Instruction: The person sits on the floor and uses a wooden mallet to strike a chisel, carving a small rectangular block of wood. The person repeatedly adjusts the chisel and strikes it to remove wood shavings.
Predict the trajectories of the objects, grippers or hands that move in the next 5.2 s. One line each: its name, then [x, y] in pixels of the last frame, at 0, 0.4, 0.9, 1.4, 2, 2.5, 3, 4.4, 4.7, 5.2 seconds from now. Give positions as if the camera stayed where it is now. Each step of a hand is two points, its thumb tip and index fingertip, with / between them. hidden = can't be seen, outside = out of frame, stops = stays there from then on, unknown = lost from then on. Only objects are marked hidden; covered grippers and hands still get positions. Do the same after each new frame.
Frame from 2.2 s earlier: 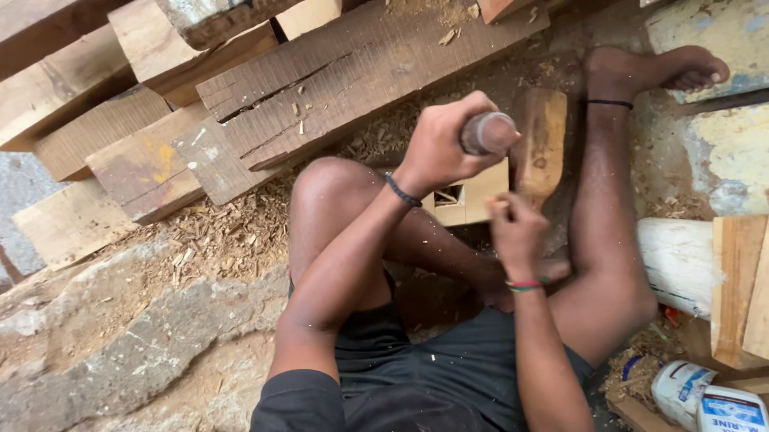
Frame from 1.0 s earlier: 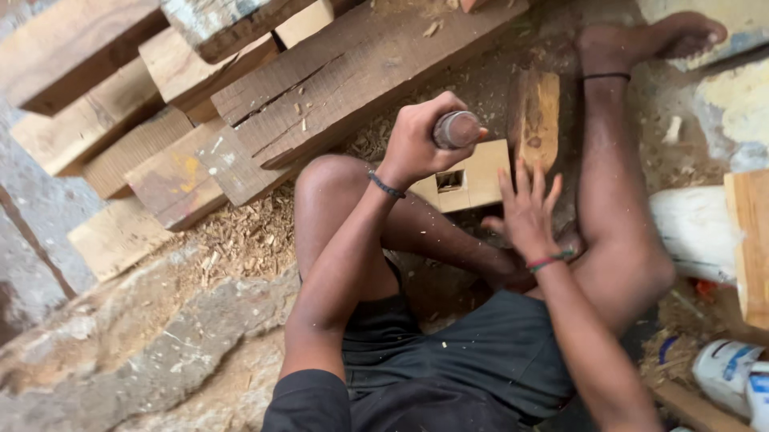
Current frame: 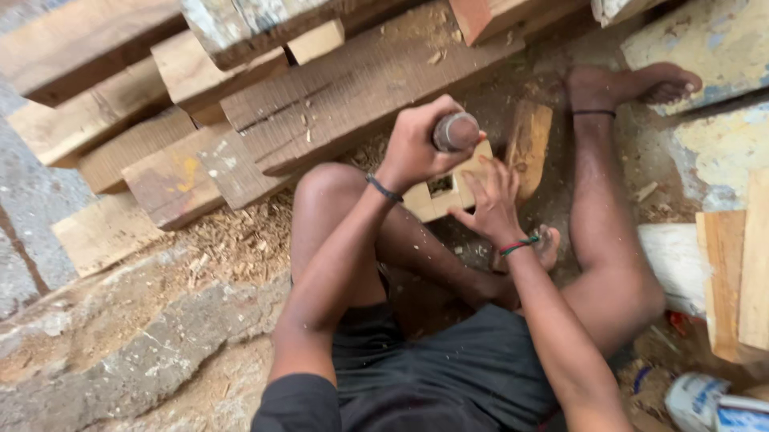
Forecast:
chisel with round wooden handle: [457, 132] [464, 129] [480, 125] [481, 133] [497, 147] [467, 131] [490, 157] [513, 182] [521, 183] [523, 187]
wooden mallet: [526, 154] [526, 154] [526, 154] [526, 154] [526, 154] [526, 154] [534, 145] [750, 347] outside [614, 218]
small wood block with mortise hole: [447, 186] [466, 177] [458, 180] [458, 182] [466, 191] [451, 179] stops
left hand: [479, 144]/[464, 123] [488, 134]/[470, 115] [498, 135]/[486, 105] [490, 144]/[483, 117] [506, 163]/[502, 131] [492, 145]/[479, 137] [504, 174]/[497, 140] [533, 200]/[519, 182] [533, 211]/[526, 183] [521, 215]/[525, 190]
right hand: [449, 209]/[464, 174] [425, 204]/[429, 163] [431, 166]/[435, 151] [423, 136]/[428, 129] [452, 163]/[457, 148] [519, 200]/[530, 201] [511, 216]/[514, 221] [638, 341]/[646, 332] outside [606, 300]/[650, 283]

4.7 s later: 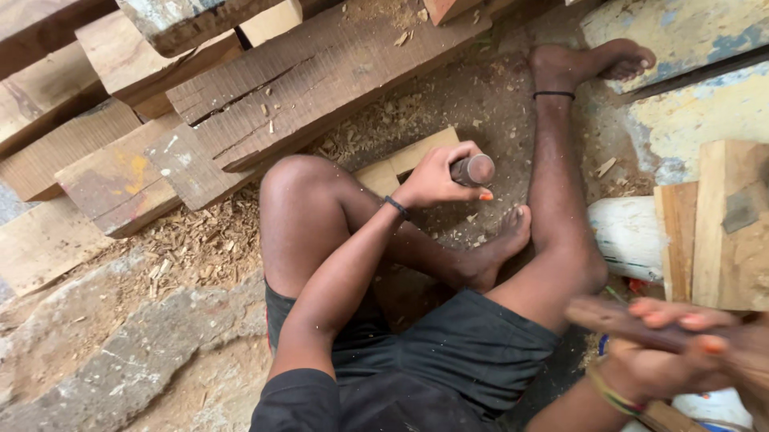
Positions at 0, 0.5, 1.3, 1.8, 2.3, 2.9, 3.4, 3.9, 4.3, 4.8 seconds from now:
chisel with round wooden handle: [473, 170] [476, 173] [475, 181] [473, 203] [462, 172] [468, 177] [470, 173] [473, 182] [470, 198] [472, 192]
wooden mallet: [727, 348] [560, 201] [704, 305] [639, 259] [693, 365] [527, 209] [631, 226] outside [552, 243] [606, 253]
left hand: [487, 197]/[478, 169] [476, 201]/[478, 176] [483, 205]/[477, 184] [474, 219]/[478, 200] [479, 194]/[474, 178] [472, 202]/[468, 179] [473, 199]/[473, 175] [482, 203]/[479, 186] [475, 218]/[480, 196] [475, 212]/[477, 187]
right hand: [713, 347]/[726, 327] [556, 275]/[593, 256] [607, 284]/[625, 278] [548, 297]/[557, 300] [717, 355]/[709, 361] [508, 279]/[549, 259] [560, 271]/[605, 250] [606, 288]/[650, 268] [527, 242]/[554, 223] [526, 267]/[553, 247]

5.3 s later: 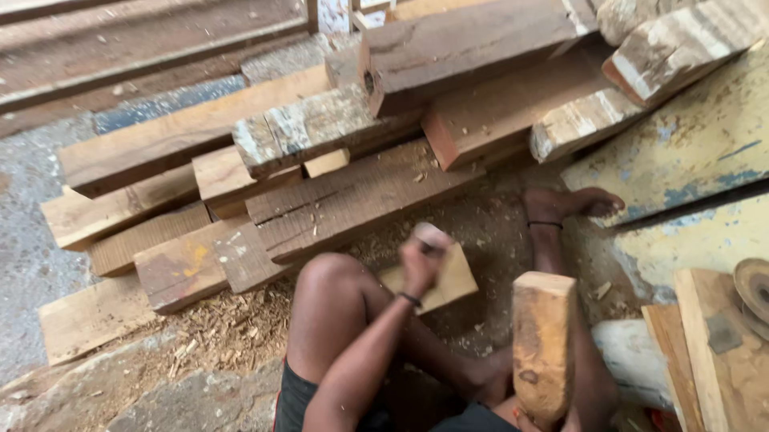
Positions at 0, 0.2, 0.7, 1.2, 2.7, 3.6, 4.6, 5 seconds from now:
chisel with round wooden handle: [430, 240] [401, 217] [408, 245] [463, 263] [447, 265] [446, 270] [439, 277] [436, 279]
wooden mallet: [543, 354] [586, 358] [573, 362] [573, 355] hidden [675, 364] [482, 310] [557, 301]
left hand: [445, 242]/[442, 240] [424, 220]/[415, 223] [430, 257]/[417, 225] [473, 284]/[466, 259] [463, 285]/[454, 274] [462, 288]/[448, 276] [453, 297]/[444, 276] [452, 295]/[440, 282]
right hand: [521, 394]/[540, 379] [540, 408]/[555, 398] [544, 415]/[547, 418] [547, 406]/[553, 410] [576, 375]/[617, 359] [622, 345]/[627, 354] [508, 373]/[537, 364] [507, 373]/[535, 353]

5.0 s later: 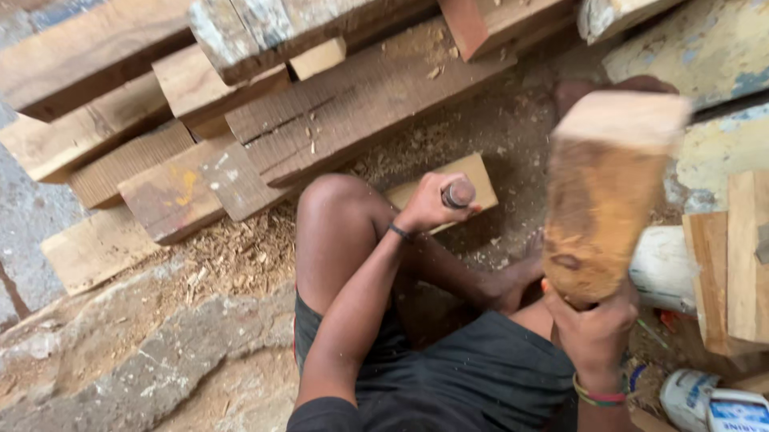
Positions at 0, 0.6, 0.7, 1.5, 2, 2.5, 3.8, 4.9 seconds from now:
chisel with round wooden handle: [458, 193] [456, 191] [396, 163] [476, 198] [495, 199] [496, 195] [439, 164] [489, 157]
wooden mallet: [601, 210] [534, 246] [565, 262] [629, 318] [646, 292] [722, 339] [663, 309] [640, 311]
left hand: [475, 209]/[461, 195] [458, 192]/[453, 181] [433, 162]/[430, 164] [492, 201]/[476, 179] [502, 215]/[496, 189] [504, 219]/[494, 198] [471, 166]/[455, 153] [519, 172]/[500, 152]
right hand: [538, 288]/[570, 266] [519, 305]/[541, 296] [531, 321]/[544, 321] [572, 367]/[576, 363] [580, 339]/[583, 341] [643, 320]/[670, 309] [584, 157]/[619, 159] [595, 347]/[589, 340]

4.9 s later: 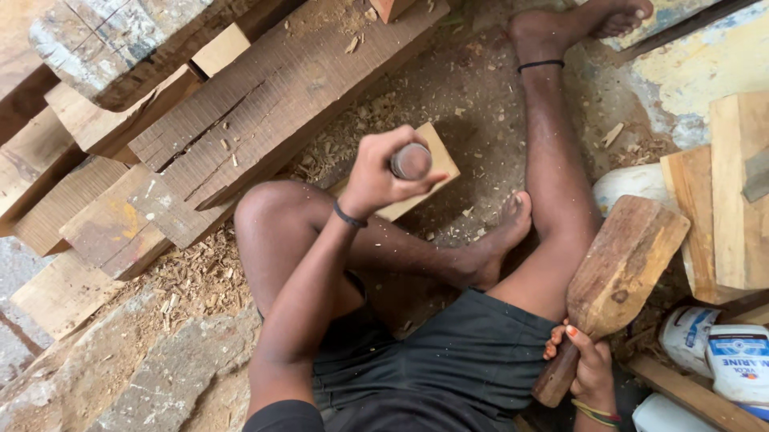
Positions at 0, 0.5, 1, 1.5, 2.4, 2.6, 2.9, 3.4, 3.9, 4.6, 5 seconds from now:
chisel with round wooden handle: [410, 162] [416, 174] [409, 169] [403, 171] [424, 185] [421, 177] [422, 181] [416, 172] [408, 166] [408, 155] [412, 156]
wooden mallet: [618, 282] [611, 273] [610, 278] [602, 280] [609, 281] [603, 282] [600, 283] [603, 283] [598, 284] [667, 285] [667, 336]
left hand: [445, 174]/[421, 154] [443, 191]/[423, 173] [441, 180]/[419, 168] [438, 187]/[416, 173] [452, 203]/[428, 186] [451, 193]/[427, 177] [450, 195]/[426, 180] [447, 186]/[419, 171] [442, 181]/[413, 166] [441, 173]/[414, 158] [442, 175]/[415, 157]
right hand: [570, 324]/[567, 316] [567, 323]/[561, 316] [566, 325]/[558, 321] [561, 324]/[552, 323] [563, 327]/[556, 324] [560, 328]/[553, 330] [556, 331]/[550, 336] [559, 333]/[552, 337] [558, 338]/[554, 341] [581, 298]/[631, 286] [628, 319]/[693, 313]

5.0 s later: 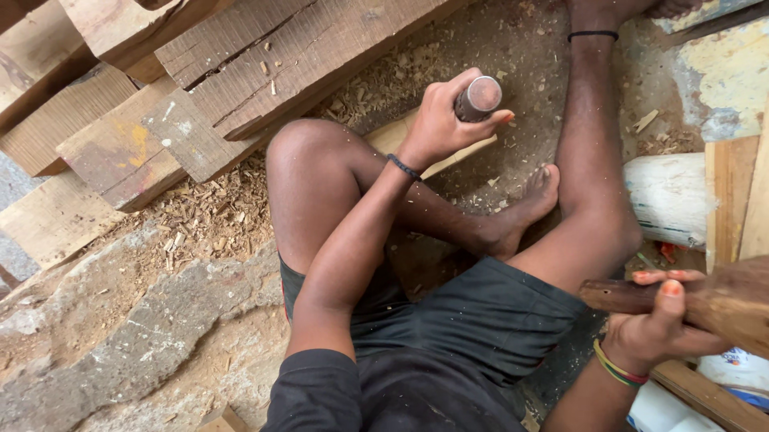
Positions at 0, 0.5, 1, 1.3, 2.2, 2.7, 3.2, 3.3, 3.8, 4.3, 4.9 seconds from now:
chisel with round wooden handle: [478, 97] [477, 106] [492, 112] [485, 107] [487, 118] [498, 135] [493, 126] [478, 127] [432, 76] [491, 102] [458, 74]
wooden mallet: [715, 302] [712, 323] [709, 313] [707, 310] [731, 277] [597, 151] outside [568, 122] [712, 157] [630, 190] [626, 188]
left hand: [510, 119]/[481, 98] [509, 125]/[480, 98] [520, 130]/[492, 107] [517, 124]/[488, 105] [516, 138]/[489, 116] [505, 160]/[500, 130] [502, 148]/[489, 128] [494, 152]/[492, 126] [466, 98]/[449, 96] [507, 126]/[498, 105] [489, 94]/[464, 89]
right hand: [679, 283]/[743, 282] [758, 317]/[752, 315] [721, 298]/[743, 297] [718, 300]/[728, 295] [727, 251]/[744, 246] [574, 226]/[652, 196] [686, 217]/[715, 209] [591, 225]/[654, 169] [604, 218]/[622, 212] [566, 239]/[570, 240] [566, 237]/[570, 239]

